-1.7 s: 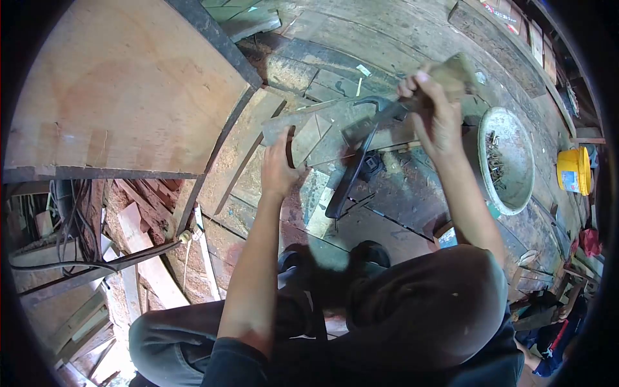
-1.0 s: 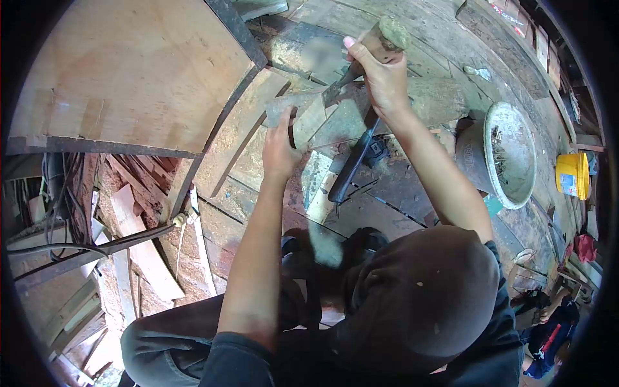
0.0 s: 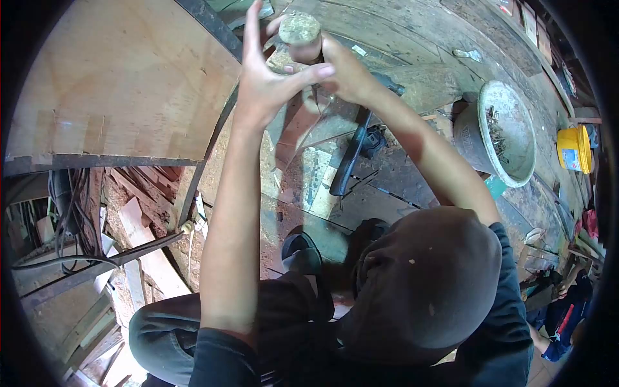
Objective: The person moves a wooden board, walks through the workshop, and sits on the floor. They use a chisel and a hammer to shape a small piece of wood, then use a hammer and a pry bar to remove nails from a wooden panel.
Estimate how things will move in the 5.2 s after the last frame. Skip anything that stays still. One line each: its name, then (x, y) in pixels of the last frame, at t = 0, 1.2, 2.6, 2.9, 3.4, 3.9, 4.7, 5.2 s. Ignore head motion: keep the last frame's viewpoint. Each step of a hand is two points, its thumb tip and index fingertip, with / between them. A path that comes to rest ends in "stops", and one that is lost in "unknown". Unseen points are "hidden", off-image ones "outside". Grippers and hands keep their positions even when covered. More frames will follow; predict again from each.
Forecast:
wooden-handled chisel: (306, 52) (307, 56) (329, 59) (332, 63) (343, 49) (335, 60) (337, 65) (337, 70)
black-handled claw hammer: (359, 133) (444, 87) hidden hidden hidden hidden hidden hidden
left hand: (326, 66)/(261, 8) (333, 57)/(312, 17) (349, 67)/(328, 17) (352, 71)/(342, 27) (365, 74)/(334, 20) (353, 73)/(333, 17) (358, 75)/(347, 23) (356, 83)/(354, 37)
right hand: (288, 71)/(290, 33) (439, 105)/(439, 105) (543, 166)/(542, 153) (581, 100)/(579, 171) (562, 307)/(523, 310) unknown

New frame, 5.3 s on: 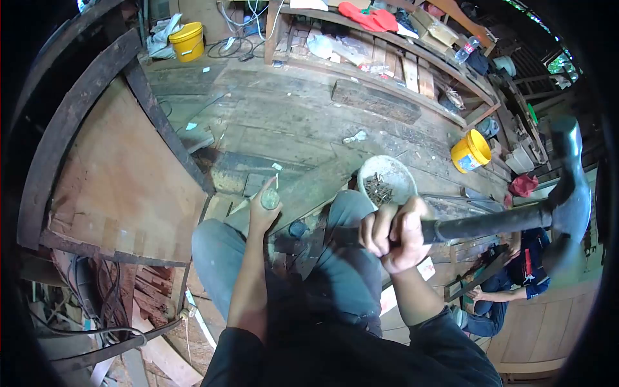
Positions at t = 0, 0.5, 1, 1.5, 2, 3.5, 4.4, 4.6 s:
wooden-handled chisel: (270, 200) (268, 196) (262, 199) (262, 198) (268, 199) (266, 183) (253, 173) (247, 169)
black-handled claw hammer: (469, 226) (327, 231) (336, 231) (336, 230) (334, 230) (327, 233) (327, 231) (338, 231)
left hand: (280, 204)/(275, 180) (280, 198)/(276, 174) (276, 199)/(271, 176) (277, 199)/(273, 178) (283, 199)/(281, 180) (278, 184)/(276, 167) (255, 153)/(249, 155) (247, 147)/(242, 151)
right hand: (398, 212)/(391, 231) (320, 257)/(325, 268) (329, 236)/(334, 244) (326, 231)/(334, 240) (323, 237)/(330, 245) (321, 229)/(316, 237) (319, 230)/(316, 240) (331, 230)/(327, 240)

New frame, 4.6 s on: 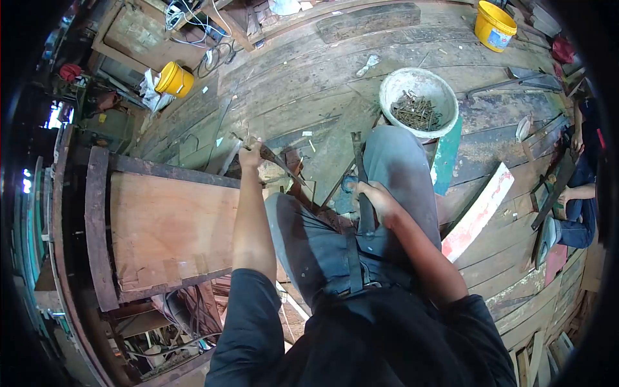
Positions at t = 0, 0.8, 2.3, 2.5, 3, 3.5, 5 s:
wooden-handled chisel: (270, 156) (274, 189) (283, 188) (284, 186) (291, 186) (287, 188) (296, 187)
black-handled claw hammer: (363, 181) (362, 177) (361, 177) (361, 180) (344, 200) (334, 193) (323, 212)
left hand: (257, 138)/(257, 143) (286, 185)/(272, 168) (295, 184)/(287, 171) (299, 184)/(292, 167) (305, 182)/(299, 168) (299, 187)/(290, 170) (309, 189)/(302, 173)
right hand: (354, 184)/(355, 195) (353, 182)/(351, 191) (351, 180)/(355, 189) (354, 189)/(348, 189) (350, 221)/(360, 227) (324, 235)/(335, 239) (331, 221)/(346, 238)

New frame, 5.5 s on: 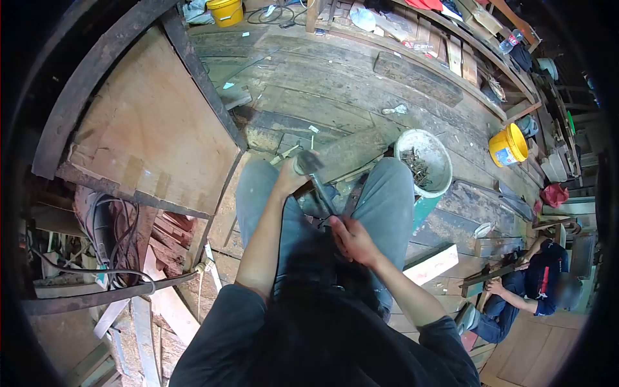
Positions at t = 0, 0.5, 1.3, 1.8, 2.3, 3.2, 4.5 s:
wooden-handled chisel: (300, 167) (295, 162) (305, 191) (291, 138) (290, 147) (286, 164) (293, 165)
black-handled claw hammer: (327, 205) (379, 206) (375, 203) (374, 202) (374, 201) (374, 201) (418, 135)
left hand: (314, 172)/(315, 160) (309, 166)/(311, 152) (313, 194)/(315, 176) (301, 131)/(296, 119) (304, 145)/(299, 128) (301, 167)/(302, 150) (307, 170)/(306, 152)
right hand: (339, 216)/(343, 234) (387, 210)/(370, 228) (383, 196)/(369, 210) (381, 196)/(368, 209) unknown

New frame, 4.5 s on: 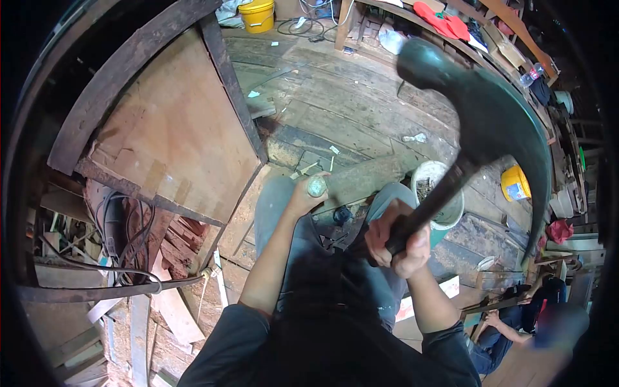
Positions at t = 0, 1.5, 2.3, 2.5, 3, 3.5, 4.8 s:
wooden-handled chisel: (315, 188) (323, 192) (330, 192) (338, 183) (320, 173) (325, 168) (313, 178)
black-handled claw hammer: (447, 189) (348, 265) (414, 257) (410, 248) (380, 232) (394, 241) (412, 251)
left hand: (328, 194)/(329, 177) (331, 201)/(334, 187) (339, 193)/(342, 170) (350, 184)/(354, 167) (334, 156)/(335, 160) (340, 138)/(338, 145) (322, 160)/(320, 167)
right hand: (415, 231)/(379, 238) (360, 269)/(352, 280) (371, 261)/(364, 256) (366, 255)/(359, 252) (353, 242)/(343, 239) (345, 244)/(338, 246) (364, 249)/(356, 246)

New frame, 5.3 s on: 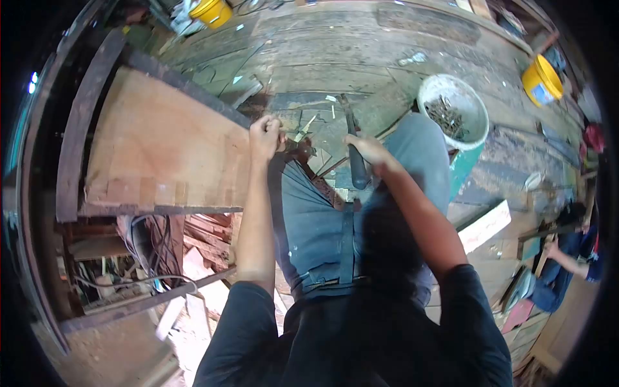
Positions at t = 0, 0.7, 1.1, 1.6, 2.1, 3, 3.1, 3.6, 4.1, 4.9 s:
wooden-handled chisel: (281, 141) (269, 131) (261, 128) (268, 121) (291, 123) stops
black-handled claw hammer: (353, 140) (346, 149) (350, 153) stops
small angled wooden block: hidden (310, 169) (310, 169) (301, 125) (335, 102) (342, 93) (337, 89) (339, 98) (336, 93) (340, 92)
left hand: (277, 119)/(281, 126) (267, 109)/(271, 116) (258, 110)/(260, 117) (269, 106)/(269, 113) (297, 108)/(298, 115) (301, 110)/(300, 110) (301, 110)/(299, 110) (302, 109)/(302, 111) (297, 109)/(298, 113) (297, 107)/(296, 112)
right hand: (344, 140)/(346, 149) (347, 158)/(352, 142) (329, 169)/(320, 151) (313, 127)/(306, 99) (353, 82)/(348, 61) (366, 81)/(351, 58) (357, 76)/(352, 55) (378, 69)/(377, 58) stops

